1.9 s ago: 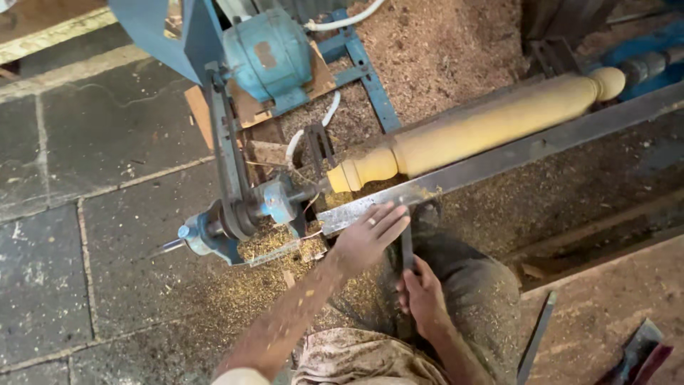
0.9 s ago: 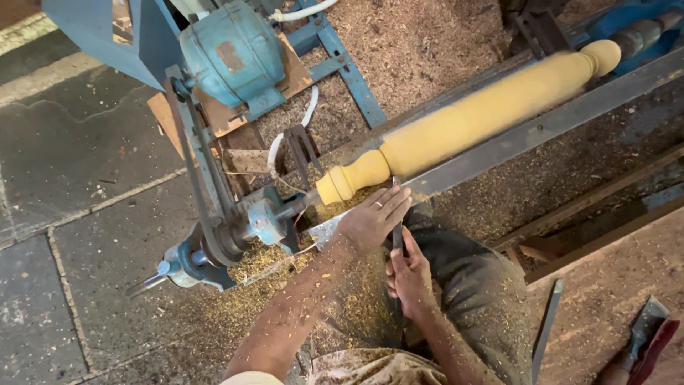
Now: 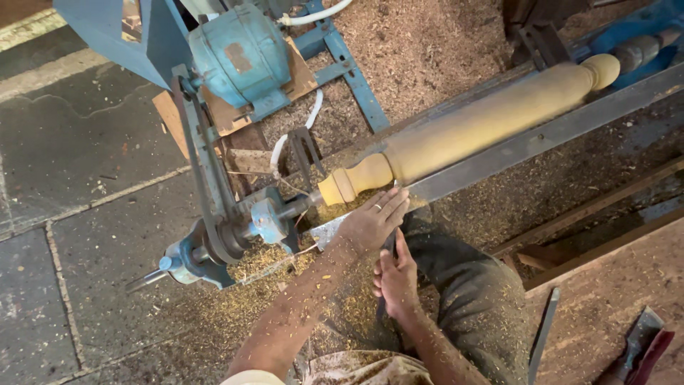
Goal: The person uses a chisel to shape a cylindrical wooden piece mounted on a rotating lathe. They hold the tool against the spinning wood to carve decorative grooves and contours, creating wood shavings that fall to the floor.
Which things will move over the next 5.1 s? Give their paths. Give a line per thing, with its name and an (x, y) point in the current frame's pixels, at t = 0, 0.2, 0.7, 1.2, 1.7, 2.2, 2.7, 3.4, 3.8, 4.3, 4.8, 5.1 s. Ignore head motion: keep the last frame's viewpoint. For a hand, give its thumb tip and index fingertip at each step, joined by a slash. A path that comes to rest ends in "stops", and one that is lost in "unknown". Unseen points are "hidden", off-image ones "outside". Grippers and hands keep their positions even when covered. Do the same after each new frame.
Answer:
flat steel skew chisel: (388, 252) (384, 255) (418, 267) (423, 252) (414, 253) (385, 260) (387, 259) (432, 244) (437, 236) (439, 222) stops
left hand: (394, 224)/(406, 199) (397, 224)/(403, 199) (390, 232)/(408, 212) (402, 229)/(411, 201) (401, 223)/(407, 201) (397, 221)/(397, 204) (396, 225)/(397, 209) (406, 238)/(413, 203) (407, 241)/(421, 207) (409, 236)/(420, 199) stops
right hand: (382, 252)/(396, 228) (377, 252)/(393, 227) (418, 254)/(399, 247) (421, 258)/(421, 232) (410, 263)/(414, 237) (377, 266)/(395, 241) (381, 264)/(393, 243) (433, 254)/(428, 234) (443, 249)/(436, 237) (445, 228)/(438, 211) stops

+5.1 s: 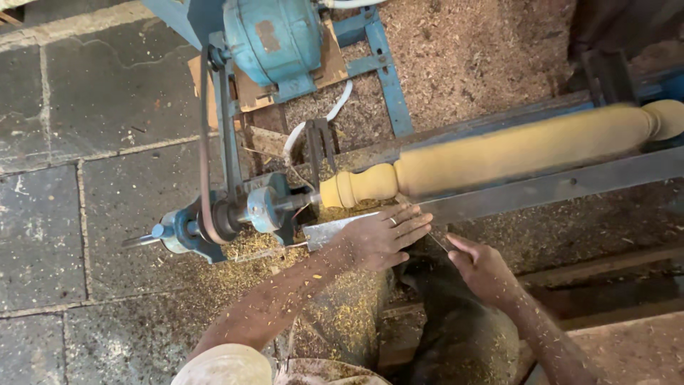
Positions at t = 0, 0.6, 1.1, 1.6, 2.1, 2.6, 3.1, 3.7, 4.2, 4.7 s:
flat steel skew chisel: (445, 248) (433, 256) (412, 267) (404, 273) (433, 260) (436, 258) (397, 273) (377, 279) (418, 265) (441, 251)
left hand: (405, 259)/(428, 223) (406, 259)/(425, 222) (405, 262)/(409, 232) (402, 260)/(404, 233) (407, 259)/(421, 222) (407, 261)/(423, 223) (395, 259)/(395, 235) (396, 256)/(386, 242) (402, 259)/(412, 222) (401, 252)/(418, 222)
right hand: (454, 254)/(451, 234) (437, 265)/(442, 243) (409, 278)/(422, 256) (399, 277)/(414, 257) (433, 268)/(439, 247) (434, 263)/(440, 241) (390, 278)/(407, 256) (369, 279)/(388, 259) (415, 271)/(424, 250) (439, 258)/(440, 236)

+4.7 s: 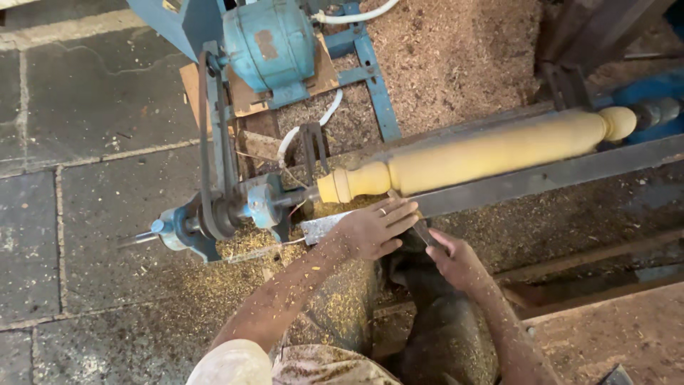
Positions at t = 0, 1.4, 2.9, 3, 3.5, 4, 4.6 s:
flat steel skew chisel: (432, 242) (562, 361) stops
long round-nosed steel chisel: (530, 334) (460, 342) (378, 282) (372, 283) (365, 284) (370, 279) (352, 297)
left hand: (396, 242)/(410, 214) (333, 263)/(335, 244) (381, 239)/(393, 227) stops
right hand: (430, 249)/(429, 230) (446, 335)/(440, 329) (406, 299)/(409, 275) (399, 301)/(402, 277) (399, 304)/(405, 278) (412, 299)/(414, 272) (386, 304)/(393, 279)

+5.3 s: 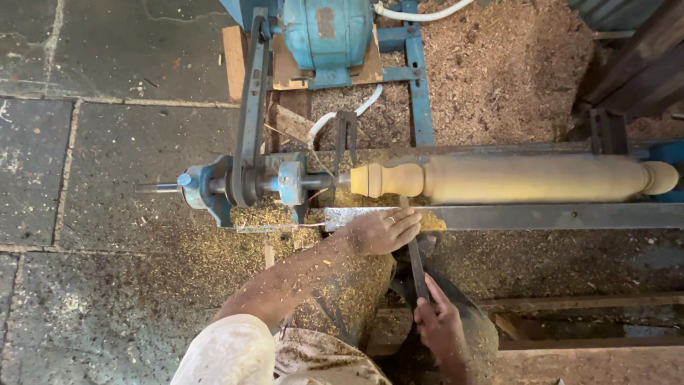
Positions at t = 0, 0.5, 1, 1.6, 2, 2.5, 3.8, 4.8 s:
long round-nosed steel chisel: (418, 272) (422, 269) (423, 269) (401, 275) (412, 273) (416, 271) (416, 267) (426, 263)
right hand: (419, 302)/(424, 277) (426, 299)/(430, 274) (426, 298)/(428, 271) (393, 299)/(402, 275) (409, 302)/(415, 278) (415, 302)/(420, 277) (419, 297)/(422, 273) (433, 290)/(435, 264)

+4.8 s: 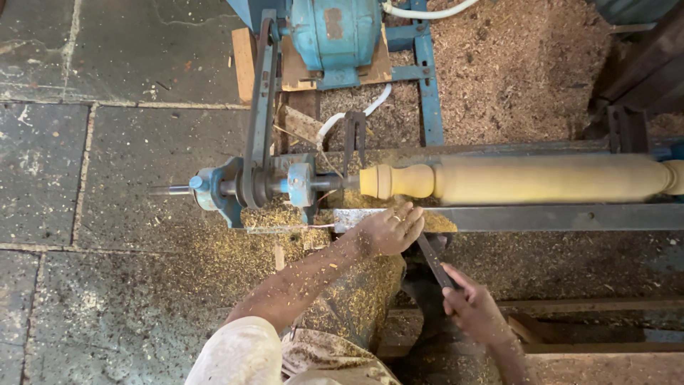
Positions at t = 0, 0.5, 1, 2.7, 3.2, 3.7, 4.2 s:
flat steel skew chisel: hidden hidden hidden (510, 364) (413, 264) stops
long round-nosed steel chisel: (435, 265) (444, 261) (449, 256) hidden hidden hidden hidden
left hand: (413, 230)/(418, 217) (414, 231)/(419, 214) (413, 234)/(421, 218) (426, 268)/(412, 249) (380, 251)/(413, 235) (382, 246)/(409, 224) (383, 247)/(408, 228)
right hand: (443, 294)/(444, 266) (458, 287)/(455, 260) (468, 280)/(462, 256) outside/(523, 384) (417, 281)/(412, 263) (414, 273)/(412, 251) (407, 272)/(408, 251)

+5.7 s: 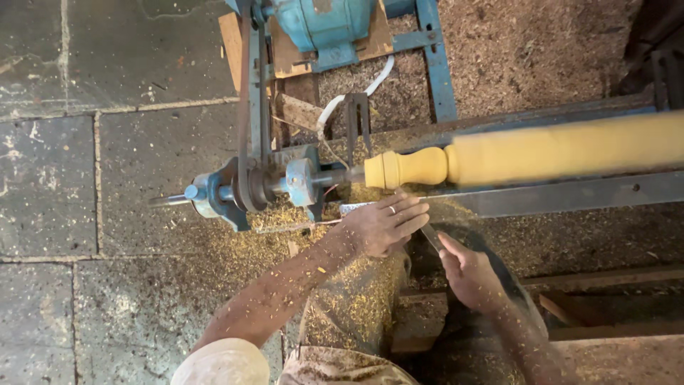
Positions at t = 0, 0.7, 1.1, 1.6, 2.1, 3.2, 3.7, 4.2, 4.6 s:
flat steel skew chisel: (436, 242) (411, 257) (397, 260) (380, 269) (408, 263) (395, 266) (374, 268) (383, 263) (403, 263)
left hand: (402, 241)/(427, 212) (408, 239)/(414, 216) (405, 238)/(407, 220) (402, 233)/(402, 221) (397, 246)/(413, 221) (399, 235)/(406, 214) (399, 230)/(406, 213) (402, 229)/(409, 212) (404, 237)/(411, 213)
right hand: (444, 254)/(443, 234) (412, 266)/(419, 247) (396, 267)/(405, 249) (379, 263)/(394, 244) (409, 257)/(402, 264) (387, 265)/(401, 240) (371, 260)/(389, 238) (375, 254)/(386, 234) (395, 259)/(405, 237)

